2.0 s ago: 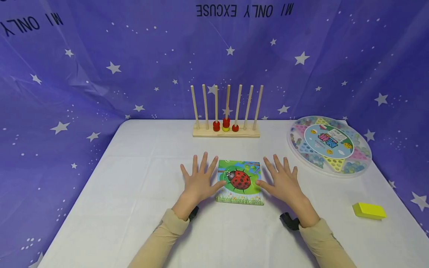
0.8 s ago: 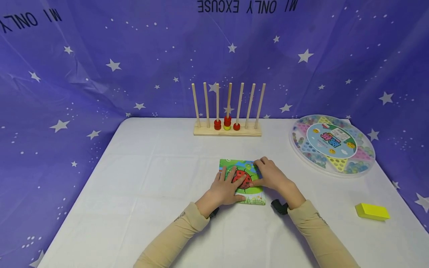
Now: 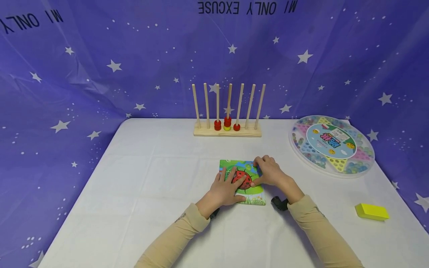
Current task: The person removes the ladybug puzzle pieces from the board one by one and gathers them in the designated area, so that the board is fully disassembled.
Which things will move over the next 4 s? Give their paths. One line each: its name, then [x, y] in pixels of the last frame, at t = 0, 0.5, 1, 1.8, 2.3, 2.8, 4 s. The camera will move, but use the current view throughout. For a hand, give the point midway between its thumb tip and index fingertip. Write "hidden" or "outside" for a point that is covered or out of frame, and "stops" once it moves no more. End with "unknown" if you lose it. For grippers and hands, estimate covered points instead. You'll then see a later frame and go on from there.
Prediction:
blue and green corner puzzle piece: [254, 167] [255, 167] [255, 167] [256, 168] [278, 165] [300, 171] [301, 171]
right hand: [252, 176] [252, 176] [252, 175] [255, 170] [279, 167] [301, 171] [245, 171]

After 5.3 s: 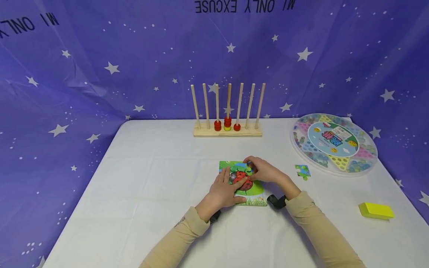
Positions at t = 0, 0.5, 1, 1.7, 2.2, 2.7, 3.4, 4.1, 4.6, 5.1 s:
blue, green and red edge puzzle piece: [241, 167] [242, 168] [258, 153] [284, 168] stops
right hand: [245, 171] [245, 169] [263, 155] [289, 167] [289, 166] [248, 166] [231, 171] [228, 174] [229, 170] [230, 169]

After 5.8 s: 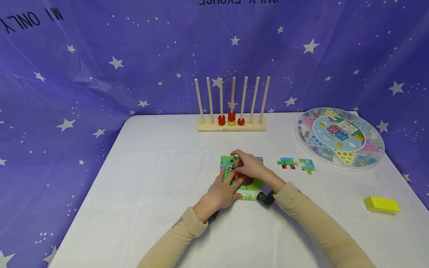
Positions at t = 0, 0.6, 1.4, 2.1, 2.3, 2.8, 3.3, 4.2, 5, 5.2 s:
green corner puzzle piece with logo: [228, 162] [262, 147] [269, 162] stops
ladybug rear puzzle piece: [257, 177] [257, 177] [257, 177] [256, 177] [256, 177] [265, 165] [311, 179] stops
right hand: [230, 163] [265, 148] [268, 163] [255, 178] [255, 177] [268, 167] [313, 179] [246, 174] [241, 176] [242, 173]

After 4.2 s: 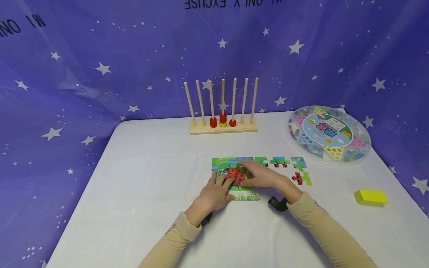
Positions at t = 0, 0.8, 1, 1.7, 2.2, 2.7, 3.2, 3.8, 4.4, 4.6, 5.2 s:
red spotted puzzle piece: [235, 177] [235, 176] [235, 174] [282, 170] [286, 177] [282, 179] stops
left hand: [233, 188] [230, 186] [229, 187] [230, 188] [230, 188] [230, 188] [224, 188] [220, 190] [220, 191] [220, 192] [220, 194]
right hand: [239, 175] [233, 176] [234, 174] [280, 170] [285, 179] [263, 171] [224, 178] [223, 182] [223, 180] [224, 178] [223, 176]

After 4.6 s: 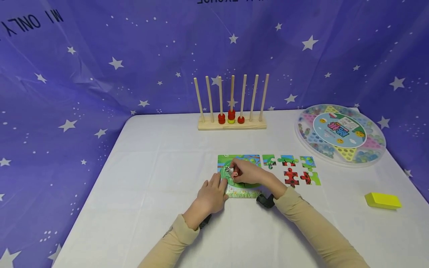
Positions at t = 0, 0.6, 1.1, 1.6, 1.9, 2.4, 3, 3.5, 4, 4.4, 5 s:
ladybug head puzzle piece: [228, 173] [228, 173] [228, 173] [237, 167] [263, 165] [273, 176] hidden hidden hidden [271, 176] [271, 176]
light green corner puzzle piece with grass: [254, 191] [254, 191] [254, 191] [254, 191] [254, 191] [254, 191] [254, 191] [255, 188] [258, 179] [281, 176] [313, 194]
right hand: [230, 175] [230, 173] [230, 173] [241, 166] [266, 165] [275, 176] [251, 185] [251, 188] [258, 179] [281, 176] [312, 195]

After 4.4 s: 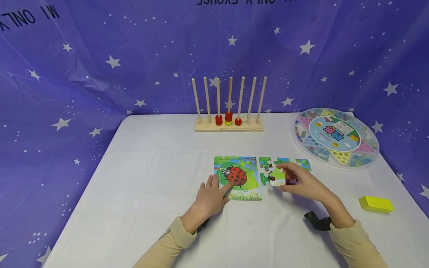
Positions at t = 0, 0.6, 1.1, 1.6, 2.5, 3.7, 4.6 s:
light green corner puzzle piece with grass: [278, 178] [308, 197] [312, 201] stops
grass edge puzzle piece: [238, 194] [238, 194] [238, 194] [238, 194] [237, 193] [292, 198] hidden
right hand: [277, 178] [307, 197] [308, 197] [247, 187] [241, 193] [297, 200] [238, 187]

